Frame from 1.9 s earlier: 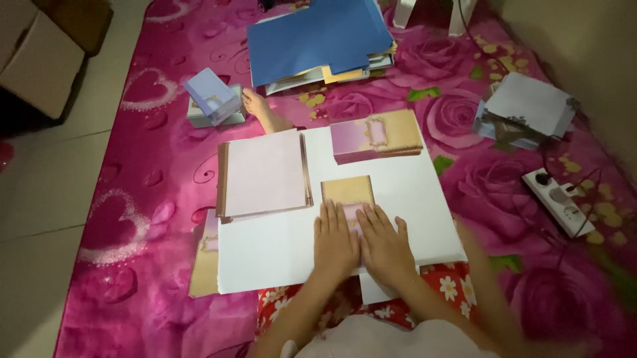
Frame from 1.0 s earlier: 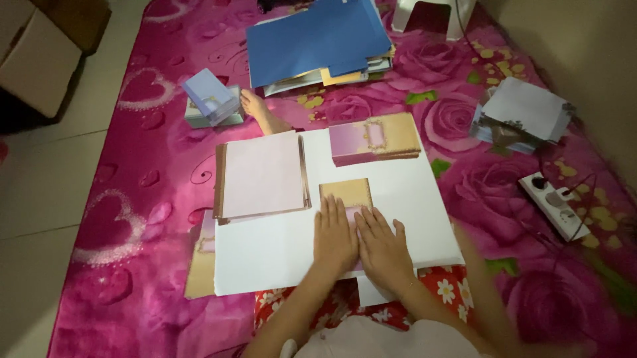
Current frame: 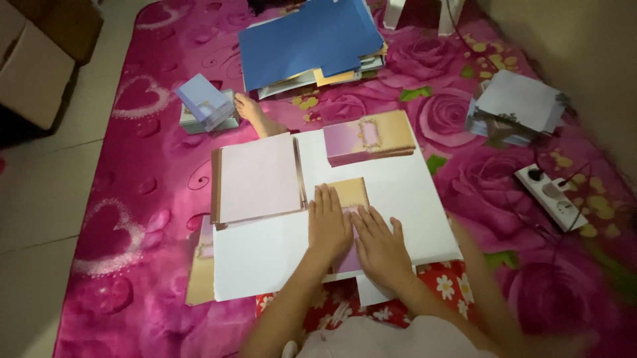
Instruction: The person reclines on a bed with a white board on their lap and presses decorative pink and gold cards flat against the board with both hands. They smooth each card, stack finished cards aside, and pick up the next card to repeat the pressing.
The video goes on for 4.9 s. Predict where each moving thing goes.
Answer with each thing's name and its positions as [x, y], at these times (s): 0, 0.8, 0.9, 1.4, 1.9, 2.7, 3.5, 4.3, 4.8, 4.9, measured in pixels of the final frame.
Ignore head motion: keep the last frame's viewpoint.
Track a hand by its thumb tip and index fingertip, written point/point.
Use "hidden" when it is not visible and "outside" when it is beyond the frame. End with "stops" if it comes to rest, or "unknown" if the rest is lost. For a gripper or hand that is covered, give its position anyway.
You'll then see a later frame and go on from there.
pink and gold card: [344, 223] [346, 219] [346, 220] [362, 226] [363, 154] [365, 140] [371, 134] stops
pink and gold card: [259, 178] [259, 178] [259, 178] [259, 178] [259, 178] [259, 178] [253, 178] [347, 229] stops
left hand: [349, 213]/[333, 190] [353, 237]/[338, 210] [356, 261]/[341, 231] [323, 248]/[311, 238] [337, 173]/[326, 159] [325, 147]/[307, 134] [226, 222]/[193, 223] [354, 242]/[336, 213] [345, 237]/[336, 212] [343, 236]/[335, 211]
right hand: [357, 237]/[351, 214] [359, 238]/[353, 215] [358, 241]/[356, 215] [360, 257]/[362, 231] [380, 176]/[389, 157] [373, 154]/[375, 142] [293, 204]/[289, 203] [371, 278]/[377, 282] [350, 207]/[351, 186] [350, 212]/[353, 190]

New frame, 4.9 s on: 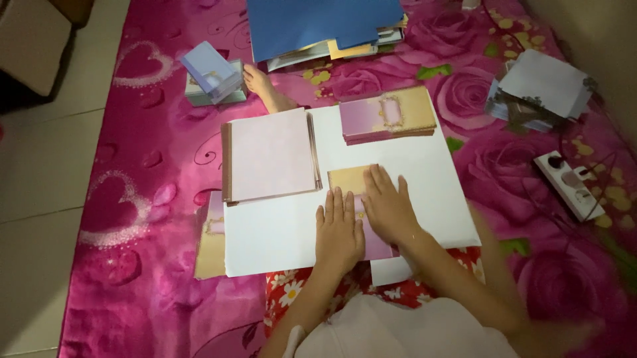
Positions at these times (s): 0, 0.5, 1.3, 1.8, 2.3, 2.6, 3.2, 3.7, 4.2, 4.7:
pink and gold card: [362, 213] [356, 214] [350, 204] [353, 212] [361, 210] stops
right hand: [365, 196]/[367, 173] [356, 193]/[357, 171] [357, 221]/[360, 197] [359, 198]/[358, 175] [366, 197]/[364, 174] [373, 232]/[370, 206] [370, 229]/[369, 204] [374, 242]/[373, 216] [369, 228]/[369, 201] [364, 207]/[367, 182]

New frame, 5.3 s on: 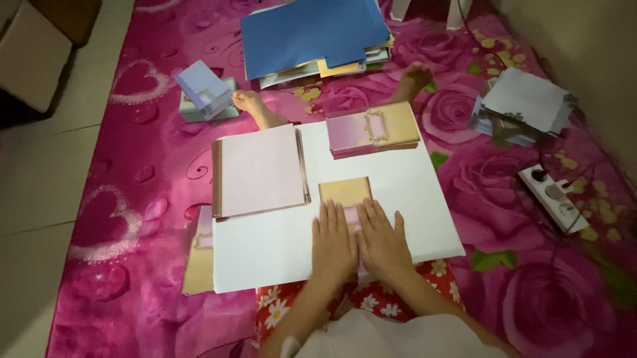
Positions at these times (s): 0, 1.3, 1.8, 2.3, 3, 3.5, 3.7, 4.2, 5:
left hand: [355, 233]/[339, 206] [353, 249]/[338, 222] [356, 249]/[341, 222] [357, 238]/[339, 212] [356, 252]/[340, 224] [356, 236]/[338, 210] [355, 233]/[336, 208] [354, 246]/[340, 220] [352, 209]/[334, 187]

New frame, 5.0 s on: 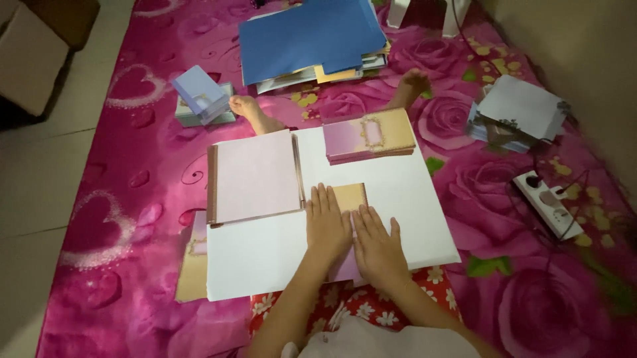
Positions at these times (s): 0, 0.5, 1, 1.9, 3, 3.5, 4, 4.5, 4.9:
pink and gold card: [343, 230] [342, 228] [342, 226] [342, 229] [344, 230] [354, 238] [366, 238] [379, 140] [365, 133]
left hand: [348, 212]/[329, 190] [344, 223]/[325, 198] [349, 249]/[335, 221] [348, 229]/[329, 203] [345, 215]/[326, 191] [342, 282]/[316, 240] [376, 287]/[364, 254] [347, 147]/[336, 141] [340, 134]/[326, 126]
right hand: [357, 236]/[354, 212] [355, 240]/[356, 211] [356, 240]/[357, 211] [357, 237]/[354, 213] [357, 241]/[357, 212] [362, 252]/[366, 223] [368, 249]/[374, 220] [412, 137]/[431, 112] [392, 131]/[398, 121]

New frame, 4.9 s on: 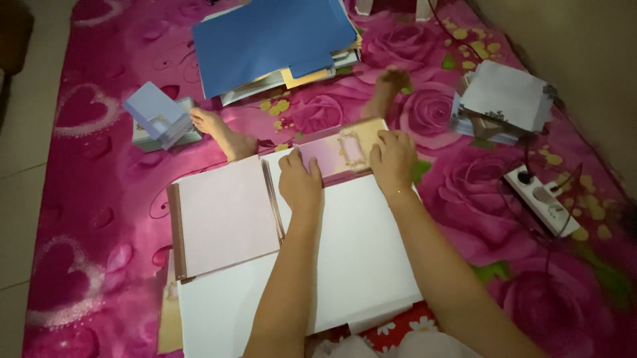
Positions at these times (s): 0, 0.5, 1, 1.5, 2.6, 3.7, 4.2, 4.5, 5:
pink and gold card: [225, 216] [225, 216] [224, 222] [316, 267] [337, 250] stops
left hand: [315, 159]/[297, 151] [255, 204]/[223, 193] [191, 290]/[181, 294] [261, 301]/[275, 271] [335, 281]/[314, 251] stops
right hand: [373, 147]/[378, 135] [332, 173]/[332, 158] [262, 268]/[266, 259] [363, 330]/[359, 322] [348, 302]/[342, 270] [348, 298]/[343, 267] [337, 254]/[336, 226] [344, 290]/[344, 258] [347, 296]/[342, 264]

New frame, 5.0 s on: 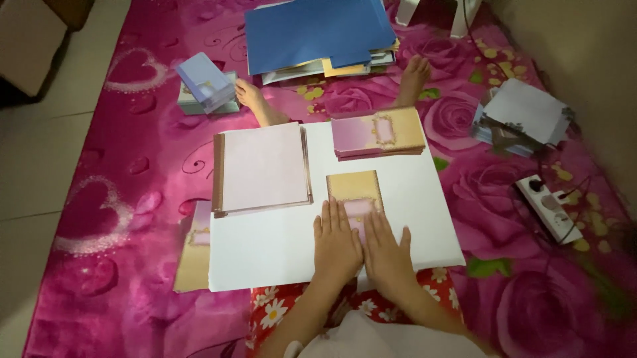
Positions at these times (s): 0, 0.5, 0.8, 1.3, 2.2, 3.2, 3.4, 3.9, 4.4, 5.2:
left hand: [355, 230]/[340, 205] [356, 229]/[340, 204] [357, 231]/[342, 206] [357, 230]/[341, 204] [362, 232]/[344, 206] [361, 200]/[344, 176] [361, 197]/[345, 174] [360, 198]/[344, 174] [358, 224]/[346, 199] [361, 212]/[346, 185]
right hand: [367, 244]/[365, 218] [363, 219]/[363, 197] [363, 228]/[363, 203] [368, 247]/[366, 220] [360, 195]/[359, 174] [370, 228]/[367, 205] stops

